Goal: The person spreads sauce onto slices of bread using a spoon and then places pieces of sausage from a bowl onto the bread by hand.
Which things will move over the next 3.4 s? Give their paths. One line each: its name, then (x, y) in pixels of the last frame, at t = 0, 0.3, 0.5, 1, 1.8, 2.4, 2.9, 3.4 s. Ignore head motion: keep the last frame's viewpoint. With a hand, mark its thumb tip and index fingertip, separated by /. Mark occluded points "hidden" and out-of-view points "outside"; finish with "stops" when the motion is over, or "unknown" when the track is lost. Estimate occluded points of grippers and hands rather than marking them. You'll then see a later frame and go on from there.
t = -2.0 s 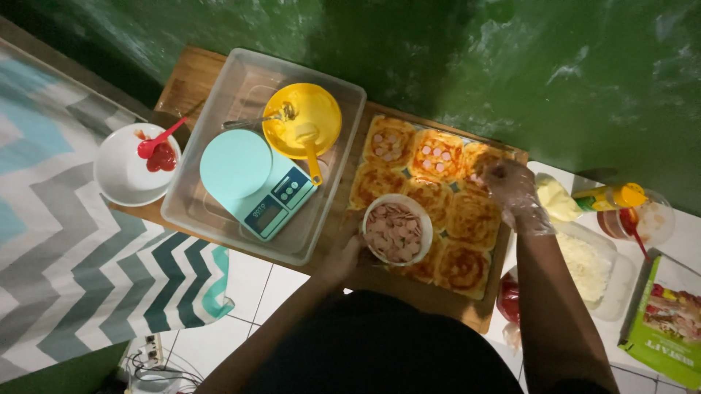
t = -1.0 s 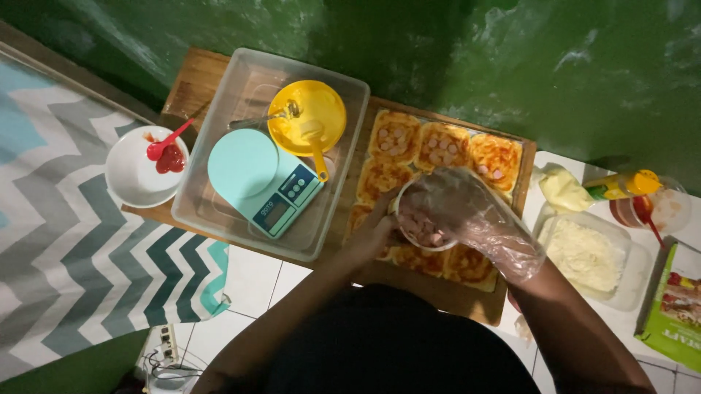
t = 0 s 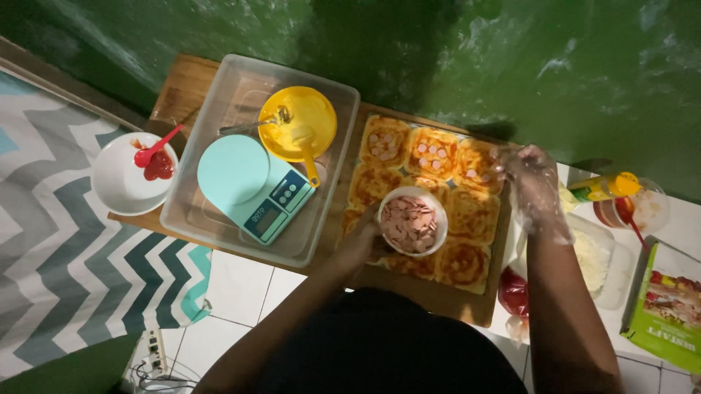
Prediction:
white bowl of sausage slices: (412, 221) (397, 222) (394, 222) (395, 221) (398, 216) (412, 207) (421, 213) (389, 224)
left hand: (381, 225)/(385, 208) (375, 232)/(380, 223) (360, 228)/(379, 233) (359, 224)/(371, 225) (364, 223)/(372, 219) (380, 216)/(381, 190) (388, 218)/(388, 192) (358, 232)/(365, 231)
right hand: (501, 156)/(506, 159) (483, 154)/(486, 151) (487, 145)/(484, 143) (479, 146)/(479, 150) (494, 157)/(497, 151) (491, 146)/(489, 152) (437, 207)/(439, 204) (488, 160)/(489, 162)

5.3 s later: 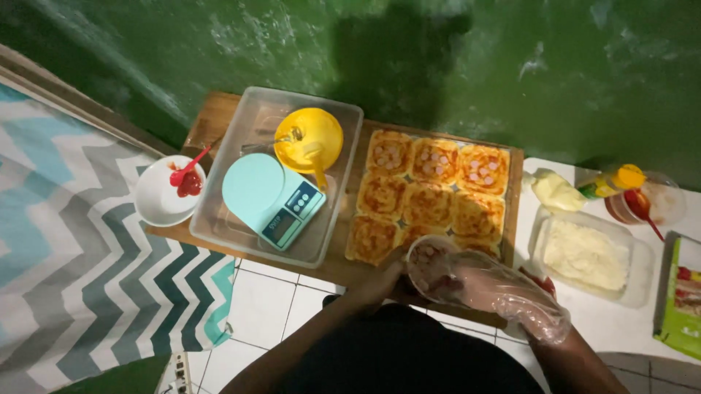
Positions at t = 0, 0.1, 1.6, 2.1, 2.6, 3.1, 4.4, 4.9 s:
white bowl of sausage slices: (435, 267) (442, 271) (329, 278) (337, 271) (335, 268) (340, 265) (373, 259) (352, 265)
left hand: (410, 258)/(425, 259) (419, 261)/(431, 260) (304, 295)/(311, 280) (309, 286)/(320, 274) (308, 282)/(317, 270) (312, 280)/(317, 262) (344, 267)/(347, 244) (327, 277)/(330, 263)
right hand: (440, 296)/(430, 278) (477, 288)/(446, 274) (384, 210)/(390, 209) (393, 199)/(394, 193) (391, 206)/(393, 192) (394, 216)/(391, 211) (375, 266)/(365, 247) (422, 187)/(419, 185)

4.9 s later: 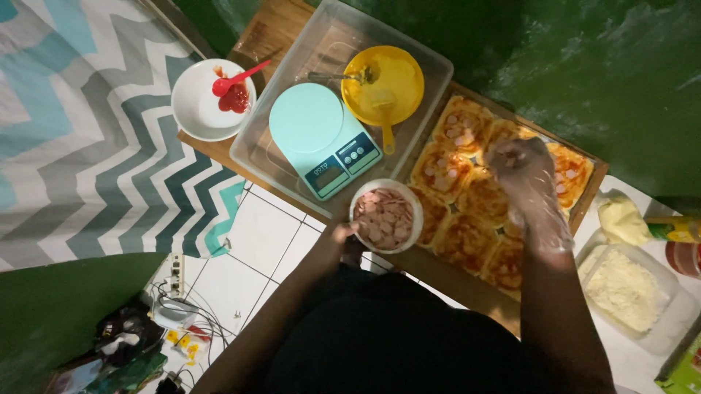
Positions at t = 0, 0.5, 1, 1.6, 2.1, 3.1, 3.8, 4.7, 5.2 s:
white bowl of sausage slices: (386, 217) (376, 211) (378, 208) (379, 206) (421, 214) (467, 236) (455, 226) (416, 211) (432, 214)
left hand: (359, 222)/(360, 208) (350, 217)/(349, 194) (350, 214)/(352, 190) (351, 212)/(355, 189) (388, 216)/(395, 186) (436, 231)/(443, 206) (413, 222)/(417, 217) (368, 216)/(389, 217) (384, 217)/(396, 221)
right hand: (490, 158)/(486, 155) (456, 169)/(456, 166) (465, 148)/(473, 146) (464, 161)/(467, 154) (423, 216)/(415, 206) (465, 239)/(457, 233) (508, 211)/(501, 208) (490, 192)/(489, 190) (504, 181)/(509, 185)

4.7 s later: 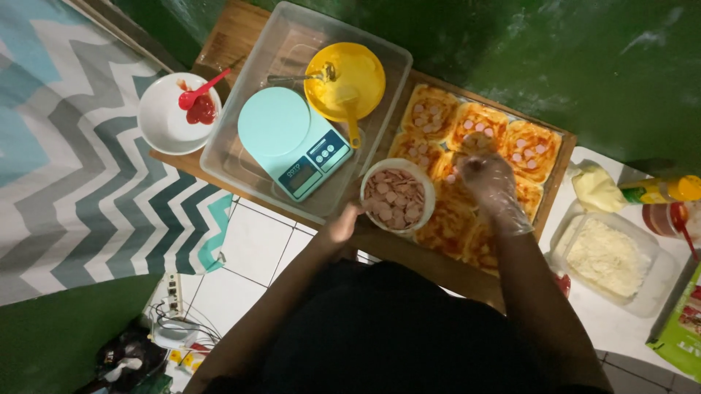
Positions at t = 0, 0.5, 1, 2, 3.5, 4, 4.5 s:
white bowl of sausage slices: (398, 196) (413, 197) (428, 201) (398, 190) (402, 216) (394, 209) (413, 206)
left hand: (350, 206)/(373, 205) (367, 206)/(380, 209) (400, 201)/(401, 176) (353, 200)/(374, 199) (370, 217)/(373, 201) (366, 224)/(365, 195) (370, 213)/(380, 206)
right hand: (461, 166)/(462, 165) (475, 155)/(480, 157) (406, 214)/(404, 198) (460, 186)/(462, 181) (409, 211)/(404, 201) (484, 166)/(495, 164) (484, 159)/(491, 145)

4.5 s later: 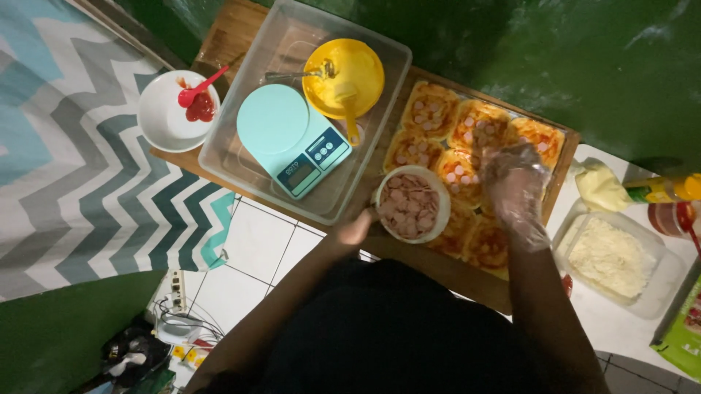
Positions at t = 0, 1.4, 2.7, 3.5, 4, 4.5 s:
white bowl of sausage slices: (413, 205) (467, 228) (468, 224) (395, 199) stops
left hand: (370, 211)/(380, 204) (439, 223)/(440, 194) (438, 220)/(442, 193) (352, 209)/(370, 203) (356, 206)/(373, 212) (361, 208)/(375, 210)
right hand: (483, 157)/(491, 143) (490, 227)/(481, 217) (478, 226)/(473, 216) (508, 200)/(510, 196) (522, 194)/(518, 193) (521, 192)/(521, 192)

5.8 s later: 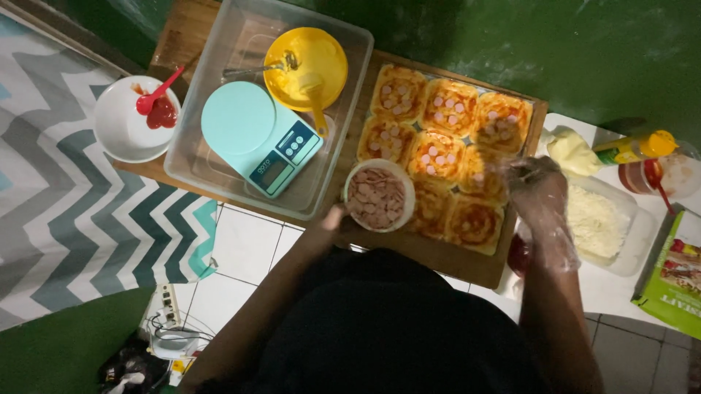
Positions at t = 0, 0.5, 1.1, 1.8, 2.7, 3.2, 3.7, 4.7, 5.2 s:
white bowl of sausage slices: (379, 196) (367, 187) (386, 192) (369, 188) (334, 179) (347, 181) (345, 184) (337, 176) (349, 181)
left hand: (344, 205)/(349, 201) (336, 197)/(342, 187) (346, 201)/(350, 174) (341, 198)/(339, 170) (309, 197)/(305, 167) (323, 194)/(323, 166) (321, 196)/(314, 167) (309, 190)/(306, 162) (322, 192)/(318, 165)
right hand: (510, 169)/(505, 169) (502, 168)/(510, 175) (370, 208)/(372, 201) (359, 198)/(363, 185) (382, 153)/(381, 145) (334, 184)/(341, 178) (331, 199)/(332, 181) (382, 151)/(397, 146) (344, 162)/(354, 156)

